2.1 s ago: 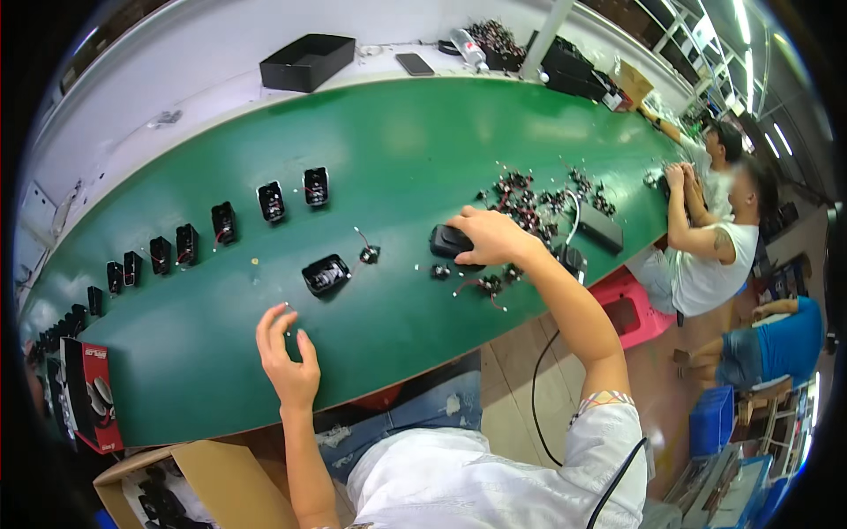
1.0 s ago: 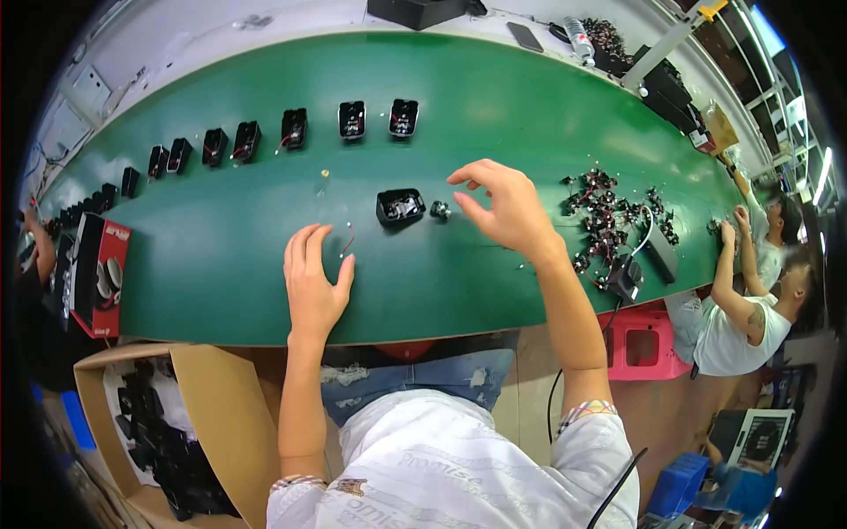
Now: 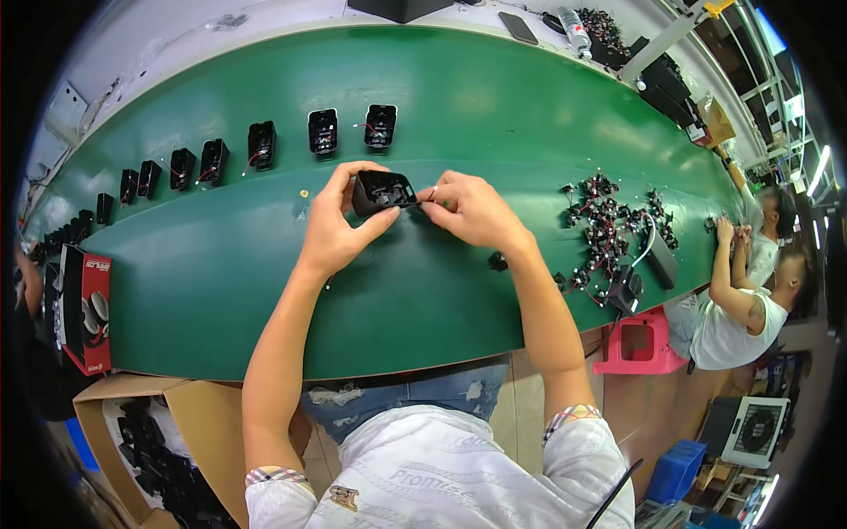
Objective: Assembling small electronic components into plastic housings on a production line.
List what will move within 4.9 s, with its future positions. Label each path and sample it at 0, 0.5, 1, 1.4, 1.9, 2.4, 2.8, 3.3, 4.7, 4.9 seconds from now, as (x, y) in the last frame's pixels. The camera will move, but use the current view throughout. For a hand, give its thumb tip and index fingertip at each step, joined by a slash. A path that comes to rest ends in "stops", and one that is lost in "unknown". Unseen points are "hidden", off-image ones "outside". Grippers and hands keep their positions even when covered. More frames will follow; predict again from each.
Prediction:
black plastic housing: (383, 193) (379, 188) (379, 192) (386, 195) (400, 203) (390, 204) (394, 218) (405, 216) (404, 133) (404, 133)
small wired electronic component: (418, 202) (423, 201) (420, 195) (419, 209) (436, 210) (438, 185) (403, 234) (411, 228) hidden hidden
left hand: (395, 213)/(380, 171) (382, 207)/(375, 174) (377, 203)/(381, 177) (385, 211)/(387, 180) (408, 227)/(400, 187) (391, 230)/(396, 188) (381, 209)/(407, 211) (392, 204)/(417, 195) (195, 424)/(176, 412) (171, 433)/(149, 419)
right hand: (430, 208)/(422, 199) (418, 213)/(423, 197) (424, 205)/(425, 188) (429, 208)/(431, 194) (423, 209)/(430, 198) (447, 191)/(450, 180) (413, 239)/(414, 232) (417, 230)/(417, 222) (438, 196)/(420, 178) (437, 223)/(434, 215)

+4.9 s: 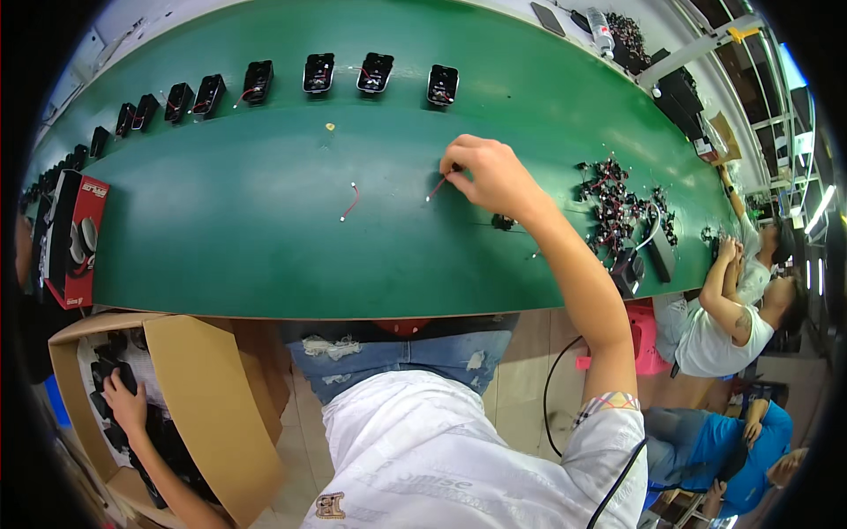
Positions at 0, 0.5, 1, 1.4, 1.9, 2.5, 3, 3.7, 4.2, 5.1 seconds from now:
black plastic housing: (122, 378) hidden hidden hidden hidden (353, 125) (362, 142) (387, 147) (400, 144) (379, 151)
small wired electronic component: (453, 169) (389, 206) (392, 207) (406, 199) (398, 186) (398, 165) (391, 146) (404, 137) (413, 137) hidden
left hand: (140, 388)/(118, 372) (114, 362)/(89, 350) (117, 368)/(103, 360) (120, 371)/(109, 363) (63, 298)/(54, 286) (348, 105)/(363, 91) (353, 131)/(377, 126) (389, 135)/(401, 126) (394, 142)/(406, 127) (358, 99)/(390, 146)
right hand: (451, 177)/(449, 169) (384, 216)/(381, 216) (386, 218)/(380, 219) (396, 207)/(398, 204) (386, 194)/(386, 191) (386, 165)/(389, 162) (396, 154)/(399, 146) (402, 149)/(409, 150) (403, 153)/(412, 155) (394, 176)/(397, 158)

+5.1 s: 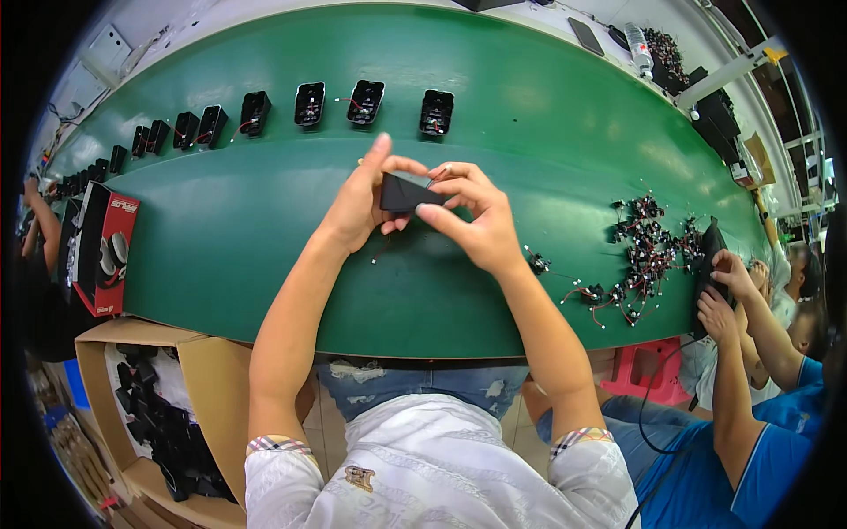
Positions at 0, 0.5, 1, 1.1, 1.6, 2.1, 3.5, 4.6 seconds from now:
black plastic housing: (408, 194) (417, 213) (455, 110) (484, 97) (492, 106) (468, 102) stops
small wired electronic component: (537, 263) (537, 263) (537, 263) (537, 263) (537, 263) (537, 263) hidden (462, 241)
left hand: (386, 137)/(420, 184) (416, 162)/(432, 175) (345, 137)/(355, 131) (358, 141)/(365, 137) (376, 150)/(376, 143) (134, 261)/(134, 250) (147, 368)/(139, 365) (395, 225)/(386, 207)
right hand: (424, 218)/(427, 198) (433, 243)/(441, 235) (432, 143)/(458, 127) (461, 124)/(482, 109) (482, 132)/(492, 111) (536, 270)/(545, 250) (522, 241)/(518, 229) (442, 241)/(450, 232)

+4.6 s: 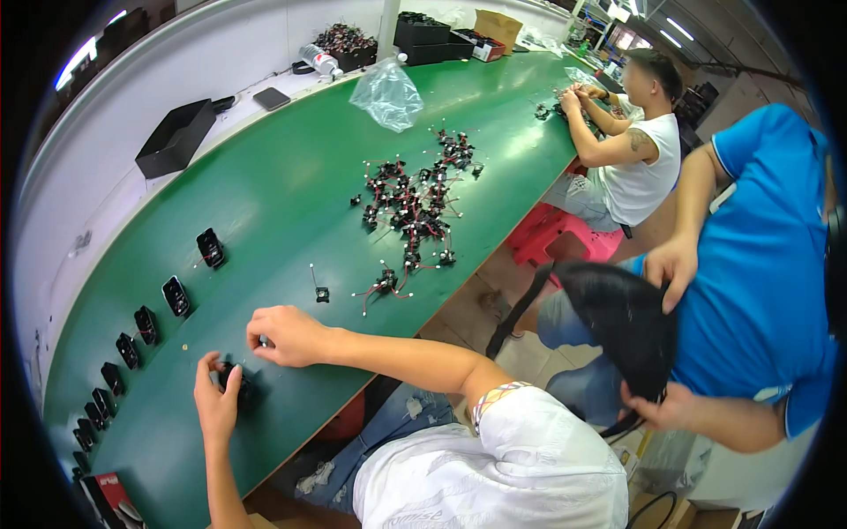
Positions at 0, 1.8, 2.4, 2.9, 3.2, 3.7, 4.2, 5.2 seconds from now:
left hand: (234, 367)/(223, 360) (402, 522)/(404, 518) outside (376, 506)/(385, 505) (384, 486)/(396, 495) (375, 497)/(387, 504) (451, 486)/(437, 485) (429, 485)/(423, 476)
right hand: (261, 352)/(260, 342) (374, 263)/(338, 223) (482, 430)/(482, 428) (433, 398)/(434, 407) (485, 381)/(483, 390) (479, 391)/(477, 400) (426, 407)/(427, 415) (389, 457)/(380, 450)

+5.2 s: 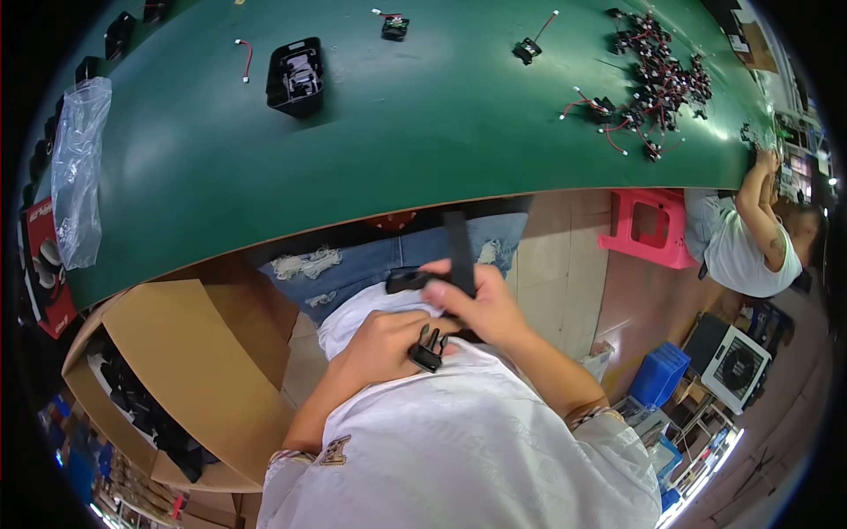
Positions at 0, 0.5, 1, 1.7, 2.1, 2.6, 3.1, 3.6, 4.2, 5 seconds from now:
left hand: (445, 350)/(446, 334) (324, 258)/(361, 280) (378, 282)/(396, 256) (347, 257)/(381, 272) (397, 263)/(391, 278) (397, 257)/(394, 284) (383, 273)/(401, 292) (396, 303)/(388, 293) (410, 307)/(392, 296) (388, 287)/(375, 273)
right hand: (429, 289)/(418, 271) (400, 331)/(395, 309) (443, 276)/(422, 247) (418, 284)/(403, 248) (431, 281)/(412, 245) (428, 292)/(408, 258) (431, 303)/(407, 272) (440, 313)/(419, 276) (442, 306)/(418, 271) (452, 281)/(437, 244)

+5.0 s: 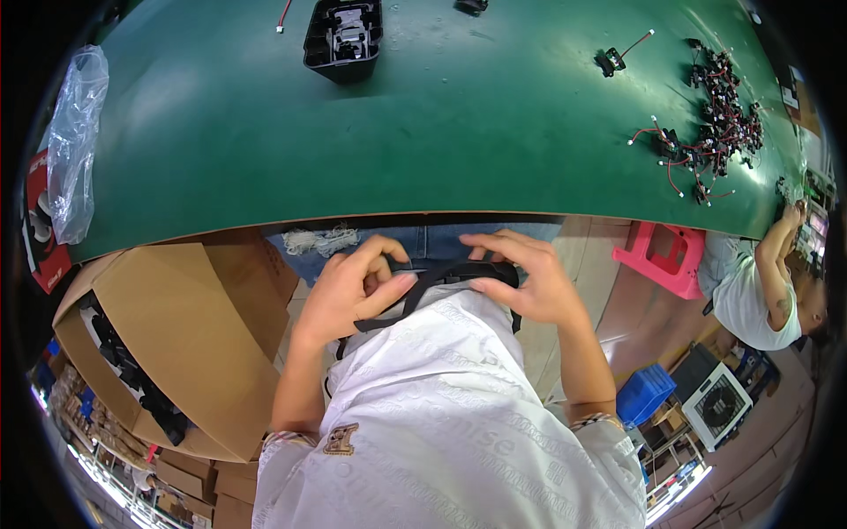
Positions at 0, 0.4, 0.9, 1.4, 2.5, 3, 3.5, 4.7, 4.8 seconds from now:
left hand: (408, 280)/(396, 261) (402, 290)/(400, 273) (336, 341)/(325, 321) (251, 269)/(249, 256) (191, 274)/(188, 269) (197, 258)/(195, 261) (178, 314)/(175, 318) (480, 324)/(480, 286) (493, 329)/(489, 293)
right hand: (476, 284)/(468, 243) (472, 281)/(463, 250) (492, 242)/(488, 213) (448, 289)/(421, 262) (314, 325)/(318, 292) (316, 314)/(322, 282) (357, 333)/(354, 296) (494, 283)/(503, 291) (497, 277)/(496, 270)

